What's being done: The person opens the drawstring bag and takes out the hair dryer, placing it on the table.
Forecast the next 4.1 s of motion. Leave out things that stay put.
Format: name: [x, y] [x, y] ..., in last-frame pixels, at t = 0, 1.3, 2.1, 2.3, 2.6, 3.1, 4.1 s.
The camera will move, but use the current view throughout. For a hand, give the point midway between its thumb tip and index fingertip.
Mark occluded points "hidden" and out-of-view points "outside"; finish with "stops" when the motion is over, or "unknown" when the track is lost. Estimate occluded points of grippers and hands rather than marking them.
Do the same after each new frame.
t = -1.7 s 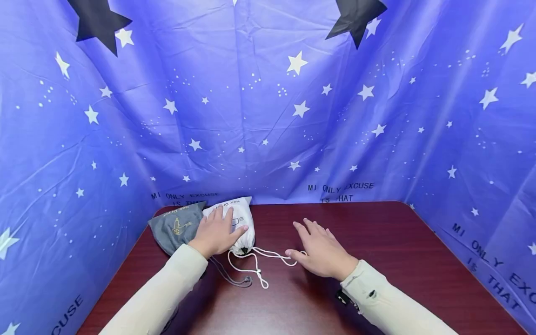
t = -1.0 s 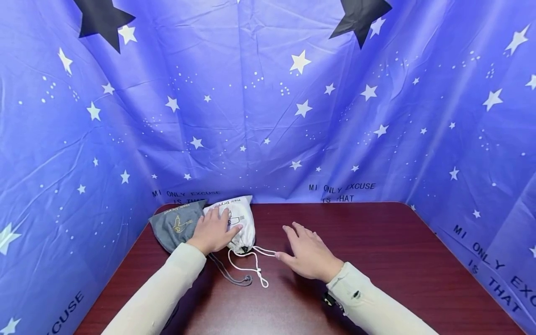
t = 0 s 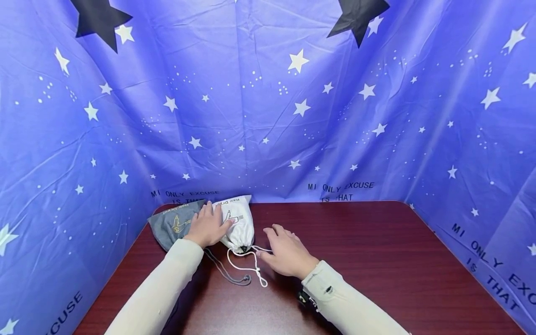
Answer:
white drawstring bag: [234, 221] [234, 221] [235, 220] [235, 221] [235, 221] [238, 223] [244, 226]
right hand: [268, 242] [252, 245] [245, 242] [245, 242] [246, 243] [251, 246] [259, 251]

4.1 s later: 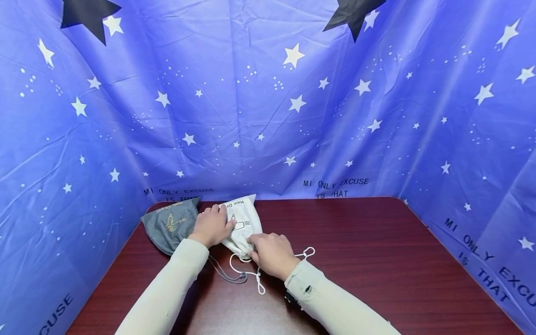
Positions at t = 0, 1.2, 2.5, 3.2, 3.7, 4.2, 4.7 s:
white drawstring bag: [240, 224] [252, 232] [261, 241] [261, 240] [261, 240] [266, 243] [268, 245]
left hand: [235, 214] [246, 222] [258, 230] [258, 230] [259, 230] [263, 232] [265, 234]
right hand: [255, 249] [269, 260] [280, 272] [281, 273] [281, 274] [284, 277] [288, 281]

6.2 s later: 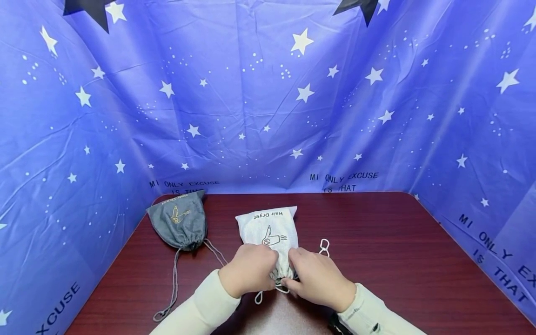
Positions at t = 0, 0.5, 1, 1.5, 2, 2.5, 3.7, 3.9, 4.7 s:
white drawstring bag: [272, 238] [273, 238] [273, 236] [272, 233] [272, 230] stops
left hand: [276, 277] [282, 275] [280, 270] [282, 262] [282, 254] stops
right hand: [296, 277] [296, 278] [297, 275] [297, 267] [296, 257] [298, 251] [300, 250] stops

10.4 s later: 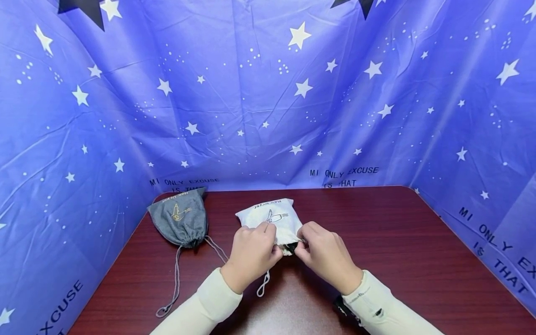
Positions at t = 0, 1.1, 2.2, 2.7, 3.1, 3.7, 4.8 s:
left hand: [277, 244] [278, 242] [274, 241] [274, 240] [272, 240] [270, 239] [265, 236]
right hand: [310, 242] [306, 241] [310, 240] [311, 240] [313, 238] [316, 237] [321, 233]

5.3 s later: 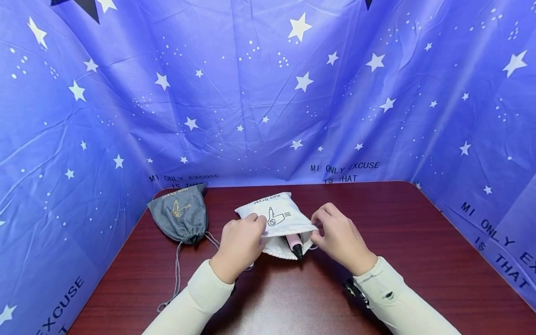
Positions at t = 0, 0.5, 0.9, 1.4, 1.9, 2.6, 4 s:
left hand: [267, 234] [268, 241] [270, 249] [267, 258] [267, 257] [273, 262] [252, 209]
right hand: [324, 229] [323, 229] [318, 237] [324, 242] [331, 238] [336, 232] [318, 246]

